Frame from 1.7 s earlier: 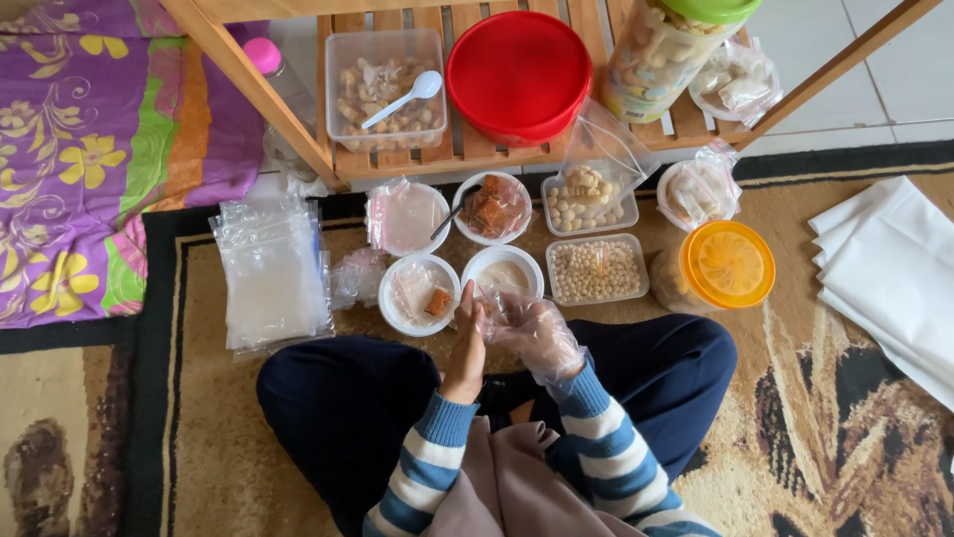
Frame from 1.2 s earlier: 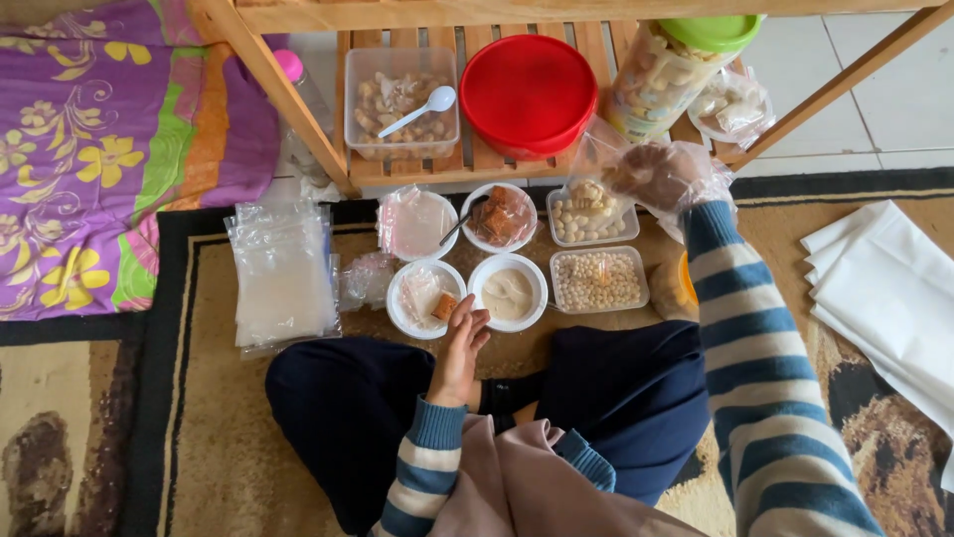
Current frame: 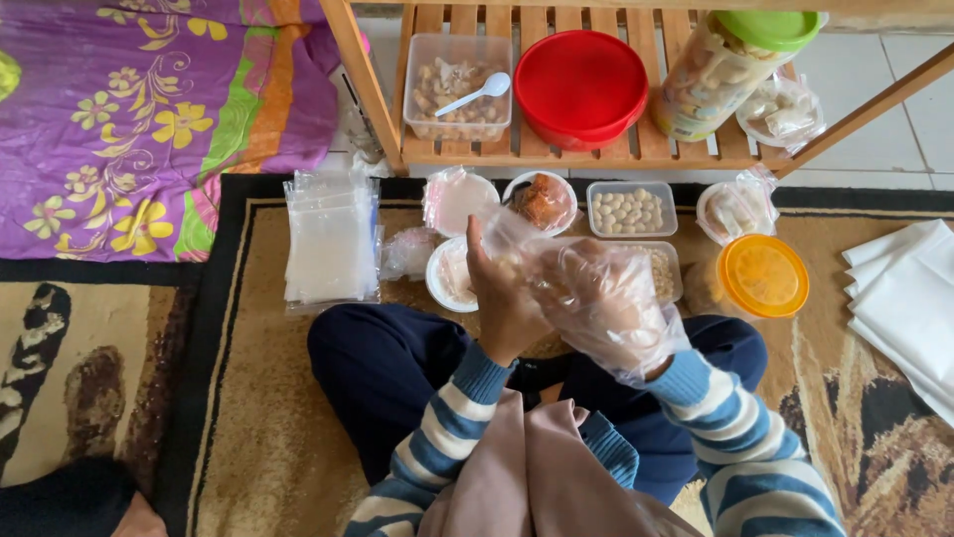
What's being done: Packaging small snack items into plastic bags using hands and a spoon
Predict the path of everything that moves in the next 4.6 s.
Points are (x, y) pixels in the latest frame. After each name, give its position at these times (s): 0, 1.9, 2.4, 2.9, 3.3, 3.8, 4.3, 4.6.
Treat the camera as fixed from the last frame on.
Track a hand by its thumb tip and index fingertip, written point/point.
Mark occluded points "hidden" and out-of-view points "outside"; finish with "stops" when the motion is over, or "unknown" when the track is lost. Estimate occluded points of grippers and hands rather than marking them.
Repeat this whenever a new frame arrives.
clear plastic bag with pale crackers: (516, 257) (525, 331) (527, 339) (537, 351) (531, 360) (539, 303) (550, 316) (550, 326)
small packet of golden snacks: hidden (564, 240) (568, 292) (571, 335) (555, 360) (586, 299) (600, 323) (593, 335)
left hand: (590, 296)/(471, 222) (487, 314)/(573, 260) (500, 320)/(575, 256) (511, 320)/(579, 253) (526, 341)/(589, 272) (387, 306)/(449, 245) (475, 324)/(471, 258) (500, 341)/(479, 267)
right hand: (540, 289)/(549, 261) (601, 271)/(578, 219) (593, 298)/(579, 272) (598, 315)/(574, 257) (598, 308)/(565, 253) (607, 287)/(568, 258) (617, 271)/(589, 274) (587, 287)/(565, 289)

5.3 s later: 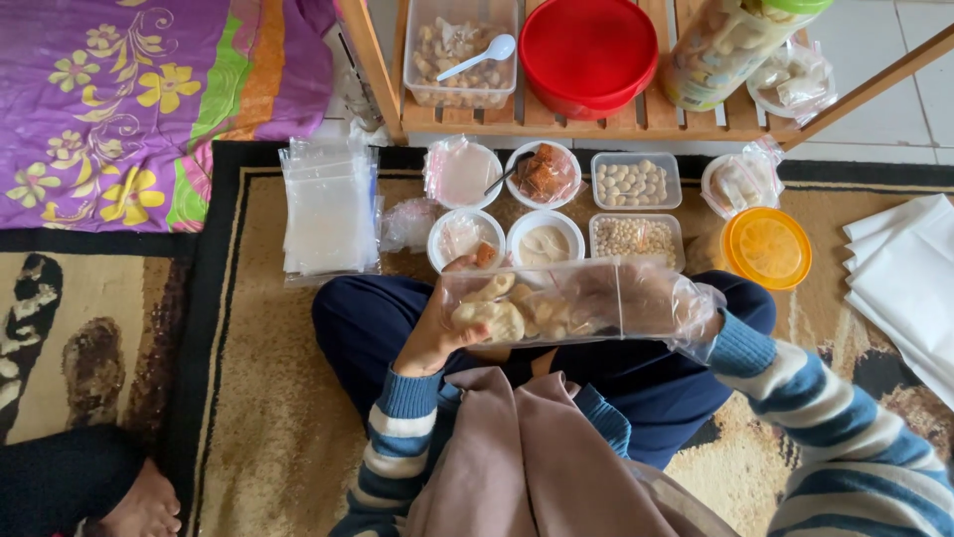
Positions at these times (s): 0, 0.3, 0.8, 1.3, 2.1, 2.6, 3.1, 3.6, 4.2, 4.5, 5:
clear plastic bag with pale crackers: (543, 304) (523, 267) (516, 272) (498, 262) (475, 252) (402, 254) (422, 260) (446, 258) (469, 266) (489, 266) (489, 267)
small packet of golden snacks: (549, 312) (528, 274) (513, 280) (507, 271) (472, 247) (395, 249) (413, 255) (440, 254) (464, 258) (493, 261) (494, 259)
small packet of white round snacks: hidden hidden hidden hidden hidden (614, 245) (624, 244) (566, 280) (530, 304) (523, 298) (510, 295)
left hand: (483, 335)/(469, 252) (458, 317)/(464, 246) (472, 262)/(481, 241) (486, 259)/(484, 243) (447, 241)/(461, 237) (358, 249)/(372, 237) (379, 253)/(393, 240) (407, 249)/(424, 237) (425, 249)/(444, 232) (455, 246)/(475, 235) (457, 247)/(476, 237)
right hand: (577, 296)/(559, 276) (565, 280)/(569, 269) (516, 309)/(526, 295) (553, 282)/(532, 260) (523, 268)/(504, 239) (614, 232)/(623, 210) (618, 241)/(626, 228) (559, 291)/(578, 246) (545, 316)/(529, 274) (534, 297)/(532, 278) (521, 304)/(517, 281)

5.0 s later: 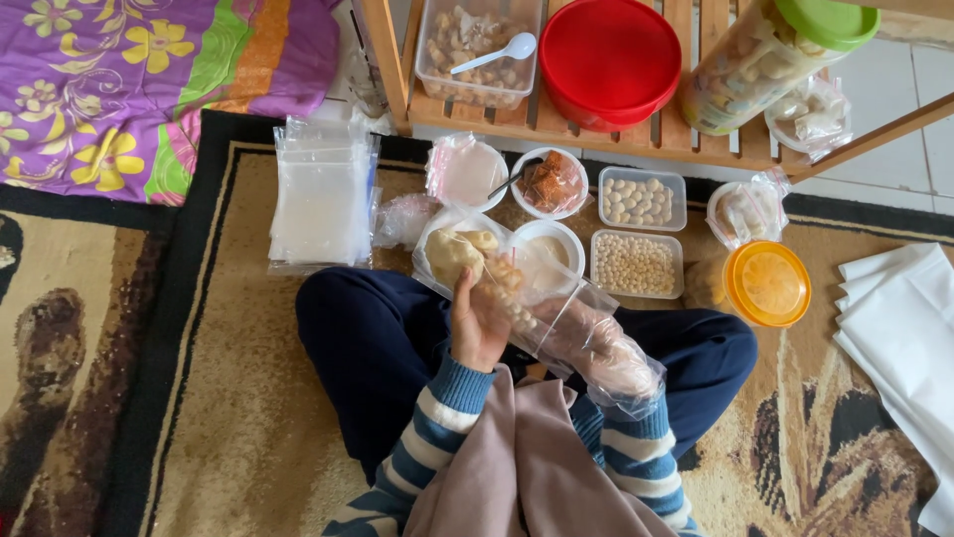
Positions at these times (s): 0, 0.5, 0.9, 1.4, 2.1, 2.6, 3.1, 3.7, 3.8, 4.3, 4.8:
clear plastic bag with pale crackers: (499, 283) (503, 294) (503, 293) (488, 285) (388, 271) (373, 274) (387, 275) (442, 273) (451, 276) (484, 282) (491, 284)
small packet of golden snacks: (504, 274) (499, 278) (499, 279) (486, 272) (384, 255) (366, 256) (377, 258) (444, 256) (454, 260) (490, 271) (497, 277)
small packet of white round snacks: (520, 316) (502, 315) (499, 312) (496, 300) (400, 283) (385, 287) (398, 286) (459, 288) (471, 291) (497, 302) (507, 306)
small orange seasoning packet: (482, 258) (482, 258) (482, 258) (482, 258) (482, 258) (482, 258) (508, 270) (557, 291) (561, 290) (561, 313) (564, 319)
left hand: (467, 259)/(487, 249) (464, 264)/(494, 256) (467, 277)/(490, 269) (482, 275)/(477, 250) (377, 267)/(371, 255) (359, 271)/(353, 260) (372, 271)/(365, 263) (441, 262)/(428, 252) (452, 266)/(439, 255) (472, 276)/(467, 258) (454, 270)/(477, 257)
right hand: (532, 328)/(528, 302) (517, 340)/(505, 295) (518, 347)/(507, 301) (525, 336)/(520, 301) (548, 271)/(551, 262) (486, 289)/(491, 266) (521, 236)/(515, 242) (595, 288)/(585, 289) (590, 289)/(585, 297) (576, 309)/(576, 317) (577, 324)/(582, 312)

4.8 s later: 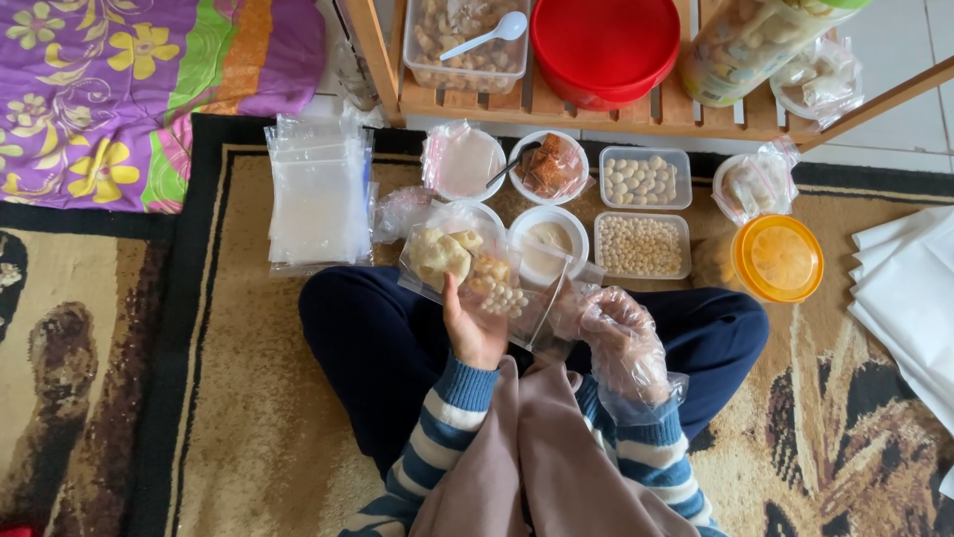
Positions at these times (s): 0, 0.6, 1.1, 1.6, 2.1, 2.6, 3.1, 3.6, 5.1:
clear plastic bag with pale crackers: (486, 277) (506, 288) (507, 293) (516, 296) (515, 291) (520, 290) (527, 288) (523, 297) (514, 298)
small packet of golden snacks: (492, 270) (511, 280) (512, 284) (517, 280) hidden hidden hidden hidden hidden
small packet of white round snacks: (504, 298) (509, 305) (508, 314) (515, 314) (509, 311) (518, 311) (528, 316) (513, 314) (519, 313)
small orange seasoning packet: (560, 310) (548, 311) (533, 318) (517, 305) (508, 289) (512, 286) (518, 285) (505, 285) (513, 286)
left hand: (447, 266)/(472, 251) (466, 273)/(494, 252) (468, 281)/(494, 260) (460, 272)/(499, 259) (443, 275)/(477, 251) (447, 274)/(479, 252) (453, 269)/(486, 247) (442, 268)/(483, 257) (510, 294)/(506, 296)
right hand: (575, 315)/(579, 302) (569, 308)/(560, 270) (543, 328)/(549, 321) (554, 323)/(542, 300) (560, 335)/(546, 313) (566, 330)/(547, 311) (569, 369)/(540, 311) (553, 341)/(533, 303) (571, 376)/(537, 302)

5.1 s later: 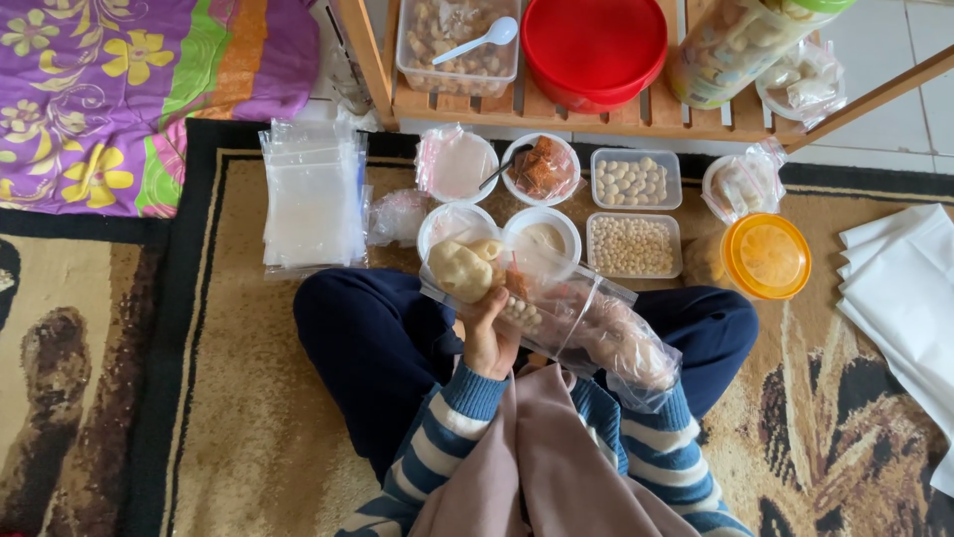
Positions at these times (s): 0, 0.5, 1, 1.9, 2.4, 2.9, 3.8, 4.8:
clear plastic bag with pale crackers: (516, 294) (509, 291) (478, 278) (358, 286) (374, 283) (435, 263) (477, 262) (506, 269)
small packet of white round snacks: (520, 310) (516, 315) (461, 306) (382, 294) (397, 295) (459, 277) (492, 279) (513, 291)
small orange seasoning packet: (516, 280) (512, 288) (477, 272) (353, 276) (367, 274) (434, 255) (481, 253) (510, 262)
small white seasoning packet: hidden hidden hidden (465, 242) (481, 229) (561, 264) (552, 274) (547, 276)
left hand: (511, 291)/(507, 293) (505, 291)/(496, 257) (487, 277)/(466, 260) (360, 284)/(337, 272) (381, 282)/(357, 269) (445, 258)/(417, 243) (475, 258)/(471, 261) (478, 286)/(491, 269)
right hand: (573, 369)/(539, 297) (530, 325)/(527, 310) (544, 332)/(536, 338) (467, 260)/(472, 249) (486, 230)/(486, 226) (582, 263)/(578, 251) (553, 274)/(554, 269) (587, 303)/(557, 248)

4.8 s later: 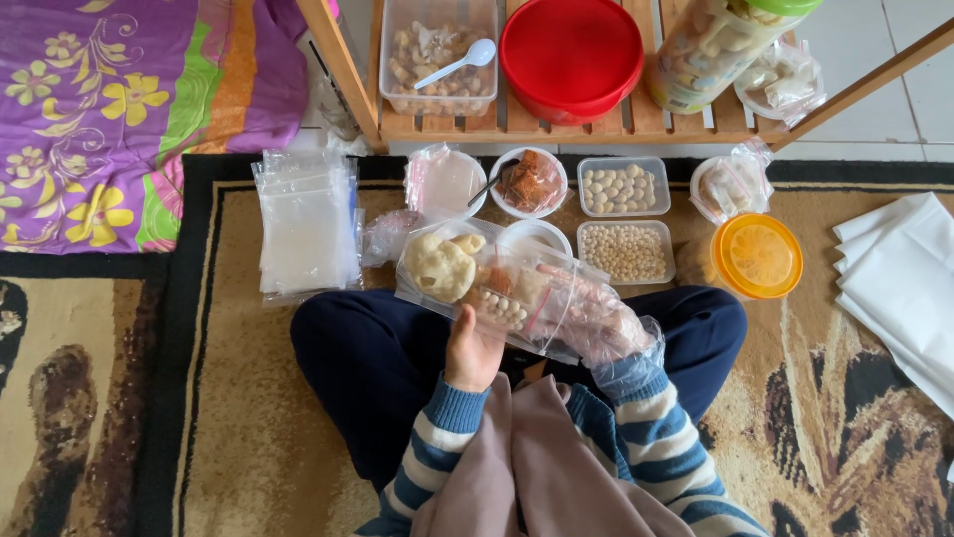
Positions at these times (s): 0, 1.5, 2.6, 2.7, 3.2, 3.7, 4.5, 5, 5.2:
clear plastic bag with pale crackers: (492, 286) (553, 313) (565, 322) (562, 325) (559, 324) (569, 320) (553, 304) (541, 296) (541, 294)
small packet of white round snacks: (501, 307) (556, 339) (564, 349) (561, 354) (561, 353) (572, 349) (559, 333) (553, 323) (551, 321)
small orange seasoning packet: (496, 279) (546, 313) (554, 325) (551, 328) (550, 327) (561, 326) (543, 307) (532, 297) (530, 297)
small white seasoning packet: (532, 291) (571, 308) (577, 320) (574, 323) (572, 323) (585, 314) (560, 298) (547, 288) (543, 286)
left hand: (466, 304)/(479, 286) (466, 305)/(463, 266) (484, 320)/(476, 280) (483, 321)/(475, 280) (480, 321)/(472, 279) (488, 319)/(484, 281) (475, 312)/(473, 273) (471, 313)/(465, 277) (467, 312)/(460, 278)
right hand: (571, 316)/(541, 263) (547, 261)/(558, 243) (591, 329)/(562, 307) (598, 343)/(557, 315) (581, 343)/(570, 323) (598, 312)/(577, 296) (604, 281)/(578, 269) (593, 263)/(560, 249) (592, 259)/(556, 246)

